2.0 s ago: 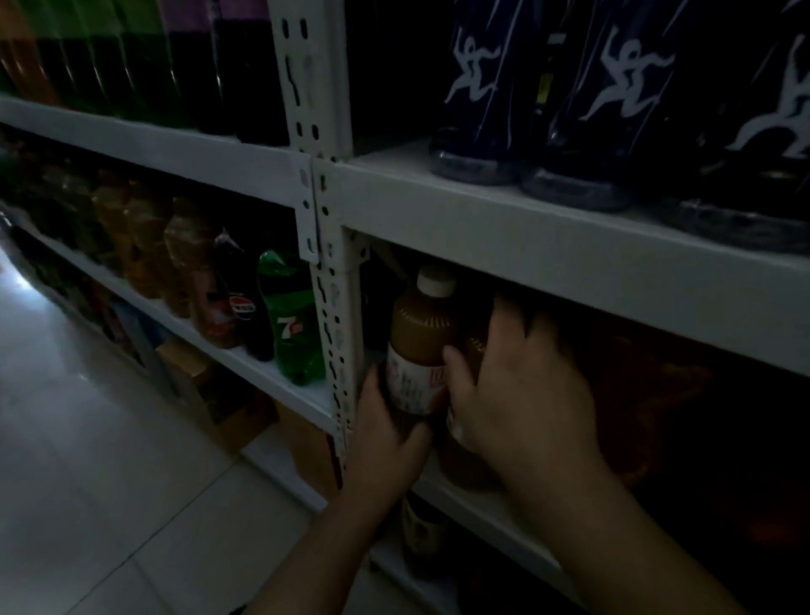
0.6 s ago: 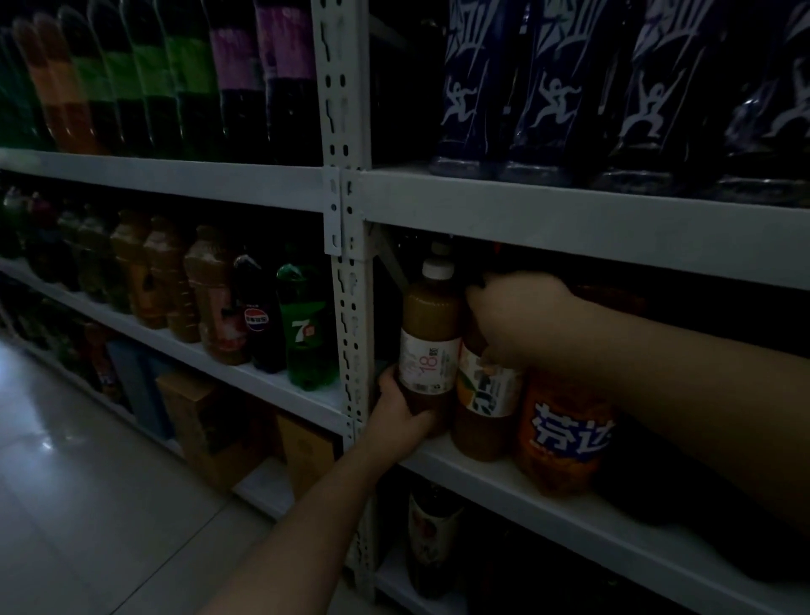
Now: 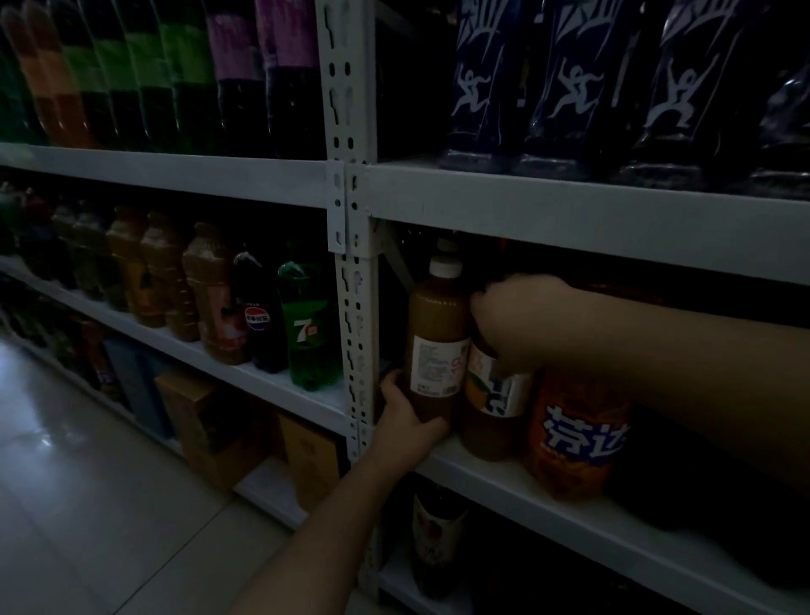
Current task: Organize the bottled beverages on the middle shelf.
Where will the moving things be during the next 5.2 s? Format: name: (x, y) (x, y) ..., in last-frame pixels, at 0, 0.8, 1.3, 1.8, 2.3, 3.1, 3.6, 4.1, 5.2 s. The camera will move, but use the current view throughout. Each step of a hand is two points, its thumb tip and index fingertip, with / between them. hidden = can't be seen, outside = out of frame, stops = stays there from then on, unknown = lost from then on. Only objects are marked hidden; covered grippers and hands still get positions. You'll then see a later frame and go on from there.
peach juice bottle with white cap: (438, 345) (431, 350) (431, 347) (435, 347) (431, 346) (434, 345) (433, 345) (434, 341) (458, 425)
orange juice bottle with white label: (496, 378) (495, 377) (495, 377) (497, 373) (493, 372) (500, 370) (498, 369) (496, 366) (525, 453)
left hand: (458, 416)/(407, 361) (467, 401)/(416, 352) (460, 410)/(412, 353) (462, 412)/(427, 364) (463, 422)/(415, 364) (450, 418)/(417, 361) (451, 418)/(408, 360) (440, 425)/(406, 365) unknown
right hand: (498, 367)/(489, 318) (510, 339)/(487, 302) (510, 331)/(488, 300) (507, 363)/(488, 313) (490, 368)/(471, 306) (481, 324)/(489, 310) (506, 293)/(501, 299) (504, 300)/(501, 298) unknown

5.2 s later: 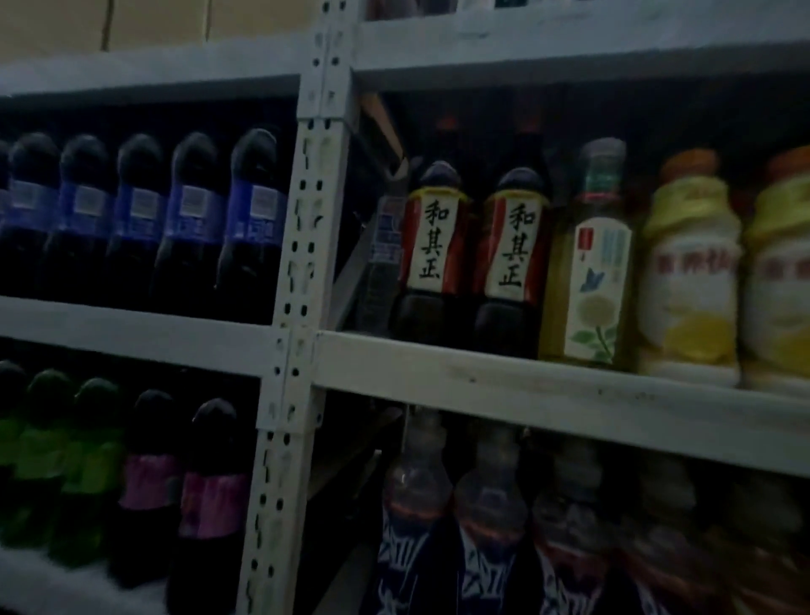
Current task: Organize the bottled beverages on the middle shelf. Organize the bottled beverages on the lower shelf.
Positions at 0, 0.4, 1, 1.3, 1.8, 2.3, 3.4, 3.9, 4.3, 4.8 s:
large Pepsi bottle with blue label: (251, 222) (251, 222) (251, 222) (251, 222) (251, 222) (253, 218) (242, 198) (255, 211) (247, 206) (245, 209)
large Pepsi bottle with blue label: (191, 219) (191, 219) (191, 219) (191, 219) (191, 219) (178, 201) (192, 210) (194, 211) stops

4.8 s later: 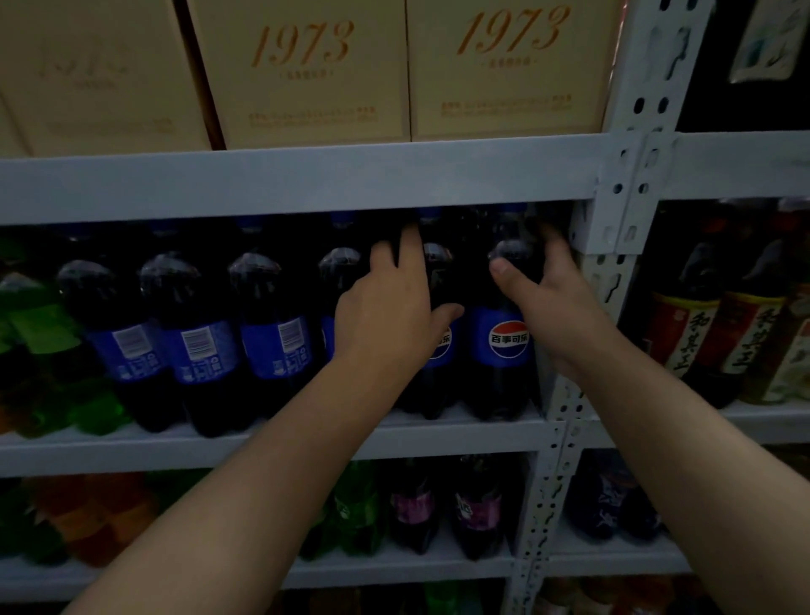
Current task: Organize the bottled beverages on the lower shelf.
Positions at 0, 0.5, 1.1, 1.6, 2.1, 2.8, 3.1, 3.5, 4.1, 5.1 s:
grape soda bottle with purple label: (413, 505) (413, 505) (413, 505) (425, 486) (426, 501) (434, 503) (441, 500) (438, 500) (431, 503) (419, 504)
left hand: (459, 302)/(409, 216) (437, 412)/(409, 353) (389, 517)/(375, 493) (452, 452)/(409, 437) (436, 466)/(432, 457) (441, 471)/(435, 461) (475, 459)/(414, 435) (443, 462)/(424, 457) (479, 533)/(409, 482) (458, 533)/(407, 503)
right hand: (492, 256)/(522, 209) (474, 400)/(524, 341) (495, 531)/(497, 502) (448, 470)/(490, 434) (456, 479)/(493, 440) (479, 479)/(503, 447) (474, 491)/(503, 445) (478, 499)/(516, 458) (487, 528)/(514, 479) (472, 521)/(505, 490)

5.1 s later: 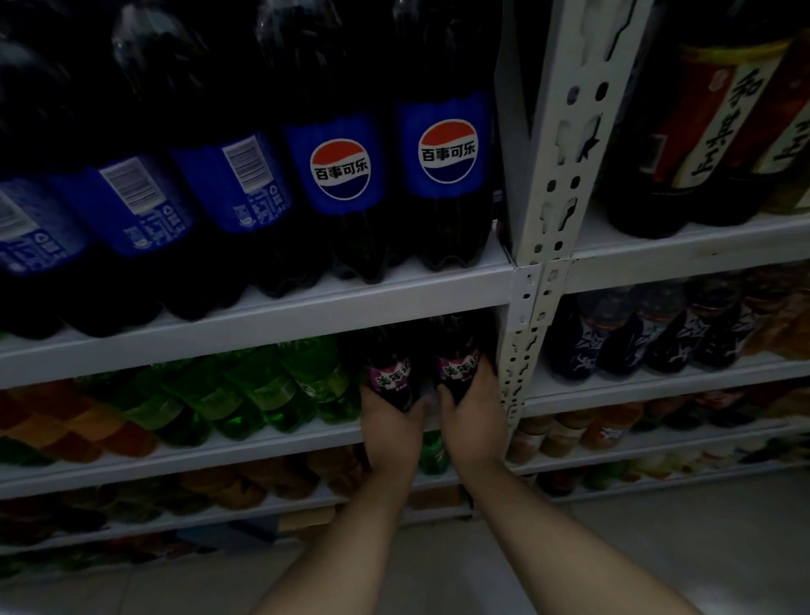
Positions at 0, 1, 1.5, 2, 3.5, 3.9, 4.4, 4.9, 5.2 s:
left hand: (430, 394)/(376, 372) (405, 393)/(372, 369) (411, 391)/(360, 374) (401, 392)/(361, 375) (251, 415)/(238, 401) (282, 375)/(227, 372) (281, 388)/(227, 378) (287, 403)/(238, 383) (286, 401)/(249, 382)
right hand: (442, 382)/(477, 349) (429, 380)/(466, 346) (417, 387)/(448, 344) (414, 384)/(451, 344) (311, 423)/(335, 387) (332, 523)/(327, 486) (323, 580)/(312, 546) (350, 530)/(342, 512) (304, 430)/(301, 396)

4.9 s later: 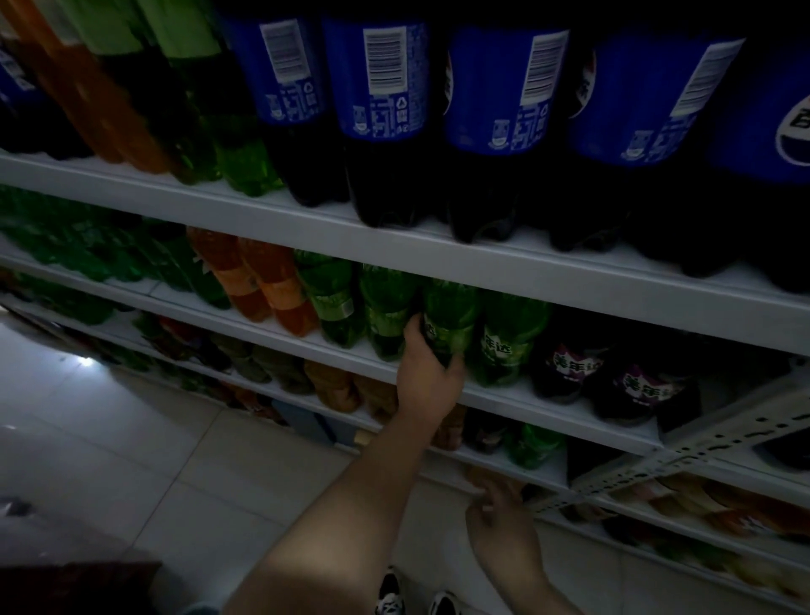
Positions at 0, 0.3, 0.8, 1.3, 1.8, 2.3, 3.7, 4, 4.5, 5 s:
green Mirinda soda bottle: (389, 313) (389, 313) (389, 313) (382, 316) (387, 310) (379, 313) (376, 310) (379, 310) (382, 313) (370, 310)
left hand: (462, 352)/(418, 312) (464, 350)/(430, 316) (420, 367)/(428, 321) (366, 334)/(357, 288) (401, 316)/(373, 286) (382, 323)/(375, 319) (368, 336)/(382, 303) (369, 330)/(385, 301) (368, 330)/(386, 307) (362, 325)/(379, 296)
right hand: (473, 495)/(467, 474) (475, 386)/(479, 351) (440, 343)/(462, 319) (417, 336)/(468, 329) (424, 372)/(440, 360) (359, 358)/(401, 327) (340, 373)/(385, 323) (360, 346)/(397, 298) (343, 372)/(389, 321) (345, 374)/(390, 321)

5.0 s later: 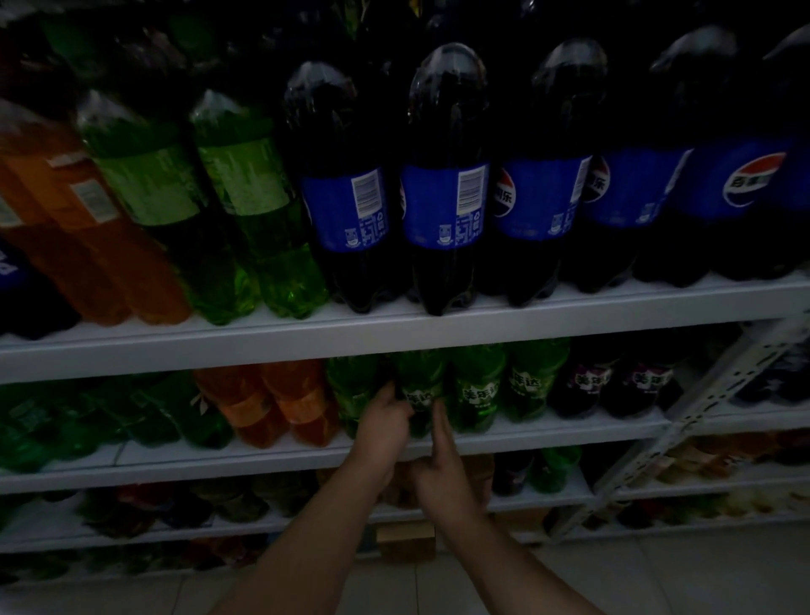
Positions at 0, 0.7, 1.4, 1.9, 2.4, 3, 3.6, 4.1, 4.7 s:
large Pepsi bottle with blue label: (630, 183) (630, 183) (630, 183) (630, 183) (630, 183) (634, 175) (644, 168) (661, 162) (693, 139)
large Pepsi bottle with blue label: (542, 191) (542, 191) (550, 183) (557, 178) (581, 157) (596, 119) stops
left hand: (414, 407)/(422, 374) (418, 88)/(368, 18) (497, 87)/(431, 37) (485, 100)/(437, 39) (501, 113)/(441, 45) (401, 92)/(361, 6) (374, 81)/(309, 56) (366, 65)/(329, 63) (323, 103)/(334, 30)
right hand: (410, 462)/(435, 395) outside (537, 94)/(587, 2) (528, 100)/(572, 16) (571, 52)/outside (630, 58)/(720, 16) (654, 55)/outside (718, 45)/outside (489, 150)/(475, 117)

